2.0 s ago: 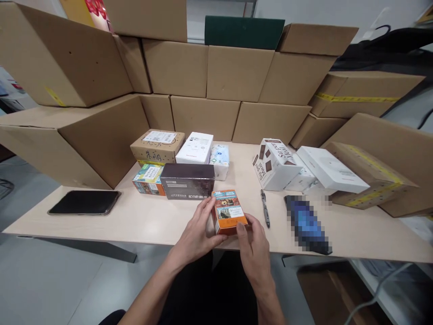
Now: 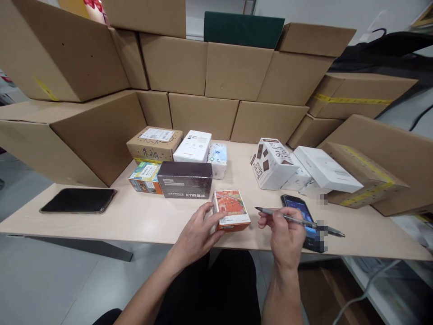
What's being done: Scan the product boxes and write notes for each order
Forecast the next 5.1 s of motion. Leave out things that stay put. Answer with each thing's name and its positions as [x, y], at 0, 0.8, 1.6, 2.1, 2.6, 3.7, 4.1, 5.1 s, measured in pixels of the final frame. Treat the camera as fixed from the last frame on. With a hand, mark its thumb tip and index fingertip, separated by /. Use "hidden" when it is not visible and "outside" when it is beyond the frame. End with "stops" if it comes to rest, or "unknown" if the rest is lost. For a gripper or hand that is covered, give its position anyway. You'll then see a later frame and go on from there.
small orange and multicolored box: [231, 210] [229, 209] [230, 209] [231, 209] [231, 208] [224, 213] stops
black pen: [298, 221] [266, 211] [265, 210] [256, 197] [251, 204] stops
black handheld scanner: [302, 221] [302, 221] [302, 221] [302, 221] [302, 221] [240, 213] stops
left hand: [220, 231]/[226, 213] [219, 230]/[225, 212] [219, 229]/[225, 211] [218, 229]/[224, 211] [218, 229]/[224, 210] [220, 230]/[225, 207] [222, 232]/[223, 204] [225, 230]/[222, 198]
right hand: [274, 208]/[275, 212] [247, 203]/[244, 207] [249, 203]/[247, 207] [250, 205]/[255, 202] [269, 209]/[286, 207] [232, 228]/[257, 207] stops

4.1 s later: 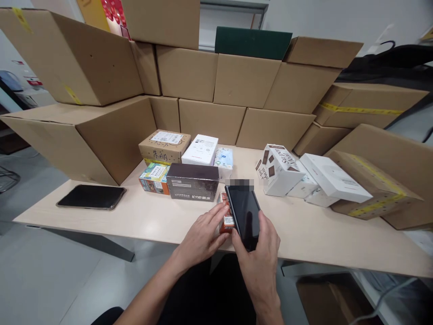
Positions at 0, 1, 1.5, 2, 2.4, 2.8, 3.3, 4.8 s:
small orange and multicolored box: [228, 216] [227, 215] [227, 215] [227, 215] [236, 212] [236, 212] [239, 205] [227, 149]
black handheld scanner: [244, 215] [245, 215] [244, 216] [245, 215] [302, 228] [308, 228] [320, 234] [320, 234]
left hand: [226, 234]/[228, 206] [230, 232]/[228, 200] [229, 233]/[228, 202] [230, 234]/[227, 201] [225, 233]/[226, 203] [223, 231]/[224, 203] [215, 232]/[222, 203] [219, 223]/[222, 206]
right hand: [235, 230]/[259, 211] [236, 231]/[261, 211] [235, 230]/[262, 211] [237, 232]/[264, 211] [289, 234]/[324, 228] [292, 228]/[316, 226] [235, 212]/[249, 195] unknown

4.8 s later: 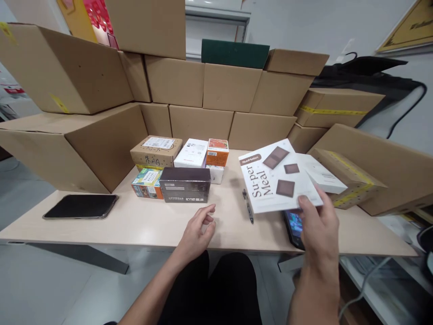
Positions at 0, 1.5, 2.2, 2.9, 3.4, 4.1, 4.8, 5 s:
black pen: [248, 206] [248, 206] [248, 206] [248, 206] [248, 206] [257, 193] [269, 202] [265, 200]
white Su-per Meal box: hidden [238, 212] [255, 223] [245, 225] [246, 223] [246, 222] [241, 216] [241, 216]
left hand: [213, 222]/[215, 206] [216, 219]/[213, 199] [219, 224]/[221, 206] [200, 222]/[207, 210] [218, 241]/[217, 216] [226, 244]/[227, 223] [235, 241]/[234, 221] [234, 240]/[234, 221]

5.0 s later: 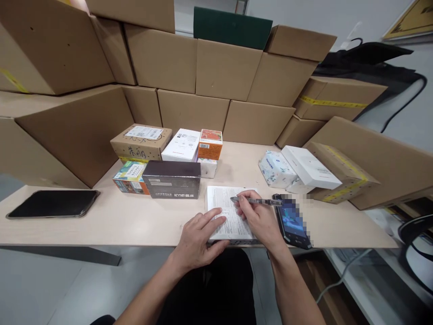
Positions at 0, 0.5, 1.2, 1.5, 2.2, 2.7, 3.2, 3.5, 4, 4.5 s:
black pen: [258, 200] [257, 201] [272, 193] hidden hidden hidden hidden hidden hidden hidden
black handheld scanner: [293, 222] [293, 222] [293, 222] [293, 222] [292, 220] [311, 233] [251, 227] stops
left hand: [225, 240]/[225, 220] [225, 240]/[224, 220] [222, 233]/[222, 215] [222, 231]/[222, 213] [222, 231]/[222, 213] [222, 230]/[222, 213] [222, 231]/[225, 213] [223, 231]/[227, 209] [222, 229]/[228, 205] [223, 229]/[228, 205]
right hand: [241, 196]/[238, 201] [239, 195]/[236, 200] [266, 193]/[266, 194] [263, 207]/[259, 207] [279, 223]/[300, 216] [290, 237]/[323, 227] [234, 236]/[259, 218] stops

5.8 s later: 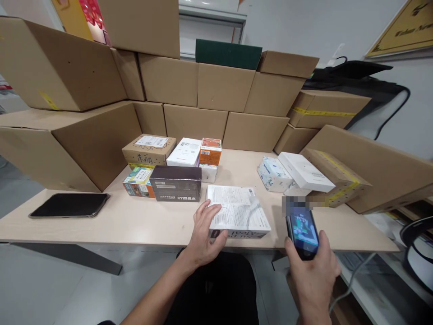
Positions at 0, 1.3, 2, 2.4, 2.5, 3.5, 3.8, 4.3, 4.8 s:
black handheld scanner: [301, 228] [292, 228] stops
white Su-per Meal box: [237, 211] hidden [230, 162] stops
long flat white box: [305, 173] [305, 173] [302, 170] [306, 164] [292, 166] [232, 208] stops
left hand: [223, 230]/[222, 208] [215, 224]/[214, 206] [215, 225]/[219, 216] [214, 223]/[217, 213] [211, 221]/[213, 208] [202, 211]/[205, 204] [206, 215]/[208, 208] [206, 212]/[203, 198] [206, 217]/[195, 193]

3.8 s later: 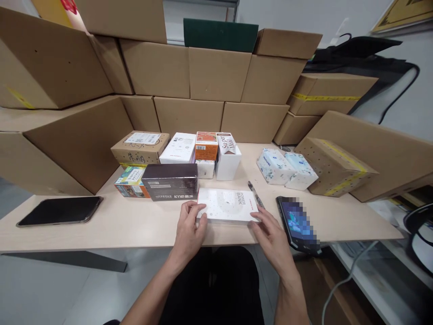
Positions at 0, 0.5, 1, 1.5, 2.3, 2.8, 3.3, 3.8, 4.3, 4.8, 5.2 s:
black pen: [256, 196] [256, 196] [256, 196] [256, 186] [261, 190] [257, 188] [277, 191] [269, 202] [259, 206] [259, 206] hidden
black handheld scanner: [298, 225] [298, 225] [298, 225] [298, 225] [298, 225] [298, 225] [298, 225] [298, 225] [294, 219] [296, 222] [273, 232]
left hand: [204, 214]/[206, 206] [204, 211]/[200, 196] [204, 216]/[192, 191] [203, 217]/[196, 193] [208, 217]/[201, 196] [208, 217]/[201, 196] [207, 217]/[201, 196] [207, 217]/[200, 195] [201, 218]/[192, 194] [199, 224]/[199, 211] [231, 244]/[230, 214]
right hand: [254, 222]/[250, 215] [254, 203]/[253, 209] [264, 211]/[260, 203] [264, 200]/[264, 201] [242, 188]/[240, 195] [238, 188]/[236, 196] [258, 185]/[253, 190] [264, 211]/[265, 208] [281, 218]/[303, 212] [287, 227]/[308, 220] [256, 241]/[286, 222]

